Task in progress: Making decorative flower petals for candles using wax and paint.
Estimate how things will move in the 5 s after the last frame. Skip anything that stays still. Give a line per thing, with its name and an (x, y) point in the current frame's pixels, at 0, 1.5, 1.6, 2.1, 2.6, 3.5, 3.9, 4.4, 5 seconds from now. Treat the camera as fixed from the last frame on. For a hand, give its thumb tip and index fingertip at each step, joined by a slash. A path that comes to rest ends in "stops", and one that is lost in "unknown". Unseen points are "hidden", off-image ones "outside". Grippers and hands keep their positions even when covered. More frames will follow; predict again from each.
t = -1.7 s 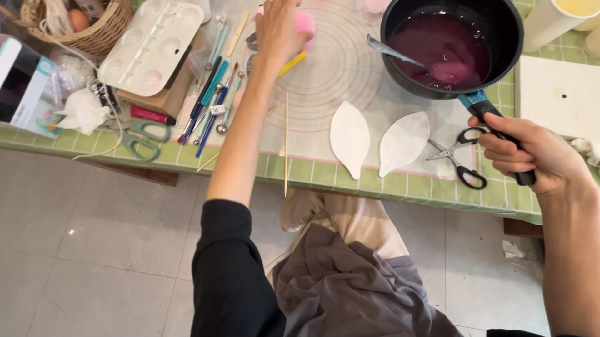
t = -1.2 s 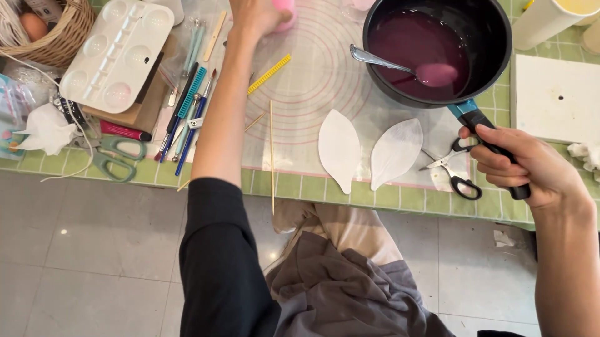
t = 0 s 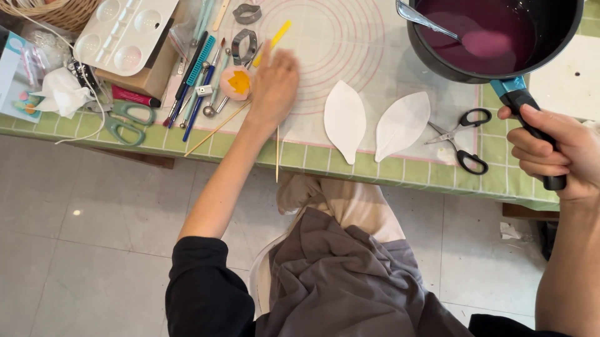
black saucepan with teal-trimmed handle: (492, 28) (521, 31) (513, 34) (487, 38) (482, 38) (437, 37) (436, 38) (442, 33) (448, 32)
metal spoon: (455, 36) (455, 36) (455, 36) (455, 36) (455, 36) (406, 49) (422, 61) (398, 27) (398, 31)
yellow plastic sculpting tool: (274, 41) (289, 72) stops
left hand: (286, 76)/(296, 57) (376, 86)/(390, 76) (369, 68)/(379, 57) (367, 110)/(397, 87) (366, 45)/(360, 19) outside/(356, 15) (383, 5)/(386, 15) outside/(347, 12) outside/(343, 13)
right hand: (530, 107)/(505, 116) (559, 98)/(531, 107) (549, 101)/(523, 108) (516, 106)/(495, 113) (502, 108)/(485, 116) (452, 115)/(437, 124) (448, 112)/(434, 117) (457, 103)/(440, 106) (460, 99)/(444, 102)

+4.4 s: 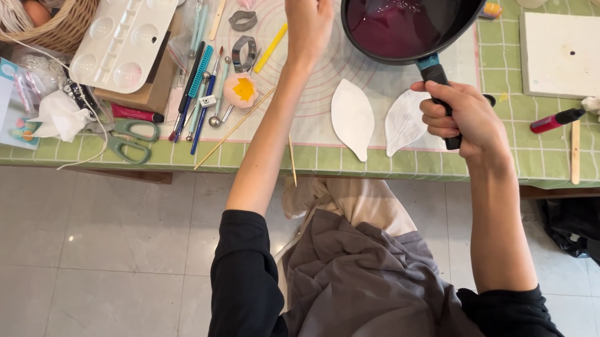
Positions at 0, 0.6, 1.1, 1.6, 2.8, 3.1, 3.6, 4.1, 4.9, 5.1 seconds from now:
black saucepan with teal-trimmed handle: (412, 18) (418, 17) (412, 15) (408, 24) (420, 24) (427, 24) (432, 24) (432, 26) (438, 24) (438, 24)
metal spoon: (367, 7) (366, 9) (350, 2) hidden (361, 15) (367, 15) (376, 13) (377, 9) (384, 7) (371, 9)
left hand: outside/(321, 5) outside/(317, 5) outside/(314, 11) outside/(313, 18) (316, 2)/(316, 20) (318, 3)/(324, 20) (324, 3)/(332, 23) (325, 0)/(333, 22) outside/(332, 13) outside/(319, 9)
right hand: (432, 85)/(417, 89) (435, 81)/(420, 85) (424, 78)/(412, 83) (425, 74)/(415, 79) (437, 71)/(429, 77) (443, 73)/(434, 78) (447, 75)/(437, 79) (449, 77)/(437, 82) (454, 78)/(442, 82) (457, 77)/(443, 81)

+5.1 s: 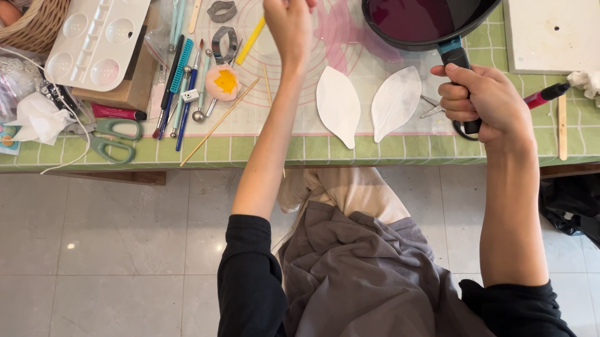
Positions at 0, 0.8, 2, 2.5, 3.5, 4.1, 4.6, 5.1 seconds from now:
black saucepan with teal-trimmed handle: (430, 13) (424, 10) (551, 15) (578, 29) (564, 41) stops
metal spoon: (360, 5) (312, 10) (297, 39) (310, 39) (296, 30) (287, 28) (308, 26) (309, 29)
white petal-shaped mold: (337, 105) (337, 105) (337, 105) (337, 105) (337, 105) (312, 109) (289, 125) (358, 131)
left hand: outside/(306, 2) outside/(262, 12) (241, 13)/(254, 26) (255, 13)/(266, 26) (234, 12)/(245, 21) (223, 12)/(233, 23) (225, 14)/(238, 31) (231, 15)/(245, 32)
right hand: (450, 68)/(437, 72) (442, 64)/(430, 68) (583, 86)/(557, 88) outside/(586, 105) (556, 138)/(556, 81) (300, 134)/(330, 90) (317, 153)/(301, 141) (375, 156)/(360, 153)

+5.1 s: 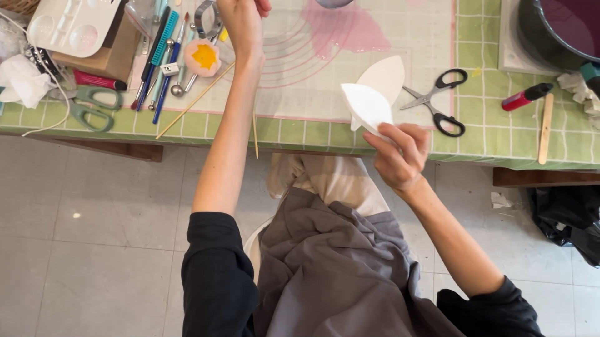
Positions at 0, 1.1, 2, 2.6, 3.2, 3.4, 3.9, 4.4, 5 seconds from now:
metal spoon: (326, 3) (306, 23) (319, 28) (283, 30) (324, 18) (321, 3) outside (319, 1) outside
white petal-shaped mold: (367, 108) (480, 68) (473, 85) stops
left hand: outside/(261, 3) outside/(256, 8) outside/(267, 8) (225, 12)/(235, 19) outside outside outside outside outside
right hand: (384, 138)/(369, 133) (479, 81)/(508, 48) (413, 104)/(414, 79) (351, 115)/(355, 94) stops

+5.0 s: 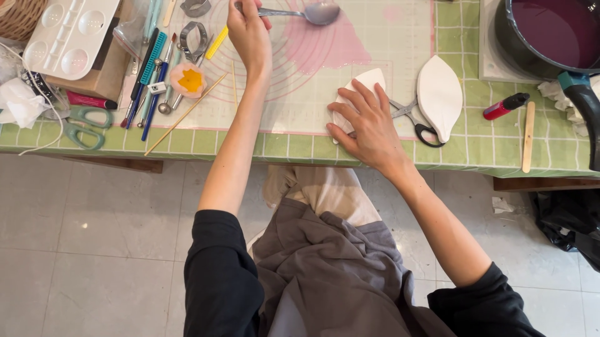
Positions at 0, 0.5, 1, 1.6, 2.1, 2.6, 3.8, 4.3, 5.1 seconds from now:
metal spoon: (296, 13) (312, 35) (315, 31) (300, 11) (311, 29) (289, 21) (253, 47) (258, 20) (261, 66)
left hand: outside/(254, 7) (258, 0)/(267, 14) outside/(273, 13) outside/(259, 5) outside/(265, 14) (229, 5)/(242, 19) (196, 49)/(209, 53) (206, 18)/(218, 23) (202, 58)/(214, 67)

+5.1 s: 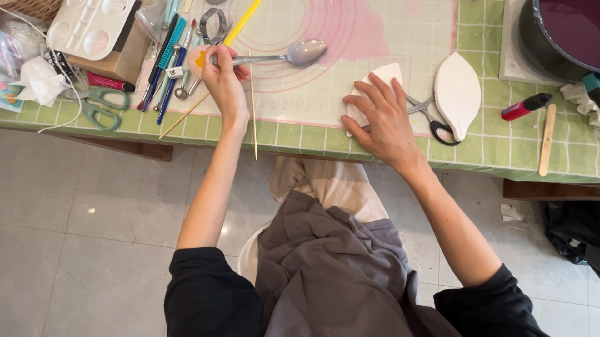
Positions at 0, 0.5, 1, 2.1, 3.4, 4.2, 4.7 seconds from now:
black saucepan with teal-trimmed handle: (566, 31) (566, 31) (566, 31) (566, 31) (566, 31) (566, 31) (589, 2)
metal spoon: (278, 57) (273, 49) (296, 58) (265, 43) hidden (519, 5) outside
left hand: (221, 47)/(233, 56) (215, 42)/(226, 49) (238, 39)/(249, 47) (205, 38)/(217, 45) unknown
right hand: (344, 120)/(348, 103) (343, 120)/(348, 103) (343, 120)/(347, 104) (342, 119)/(346, 102) (332, 120)/(337, 96) outside/(564, 102) outside/(570, 96)

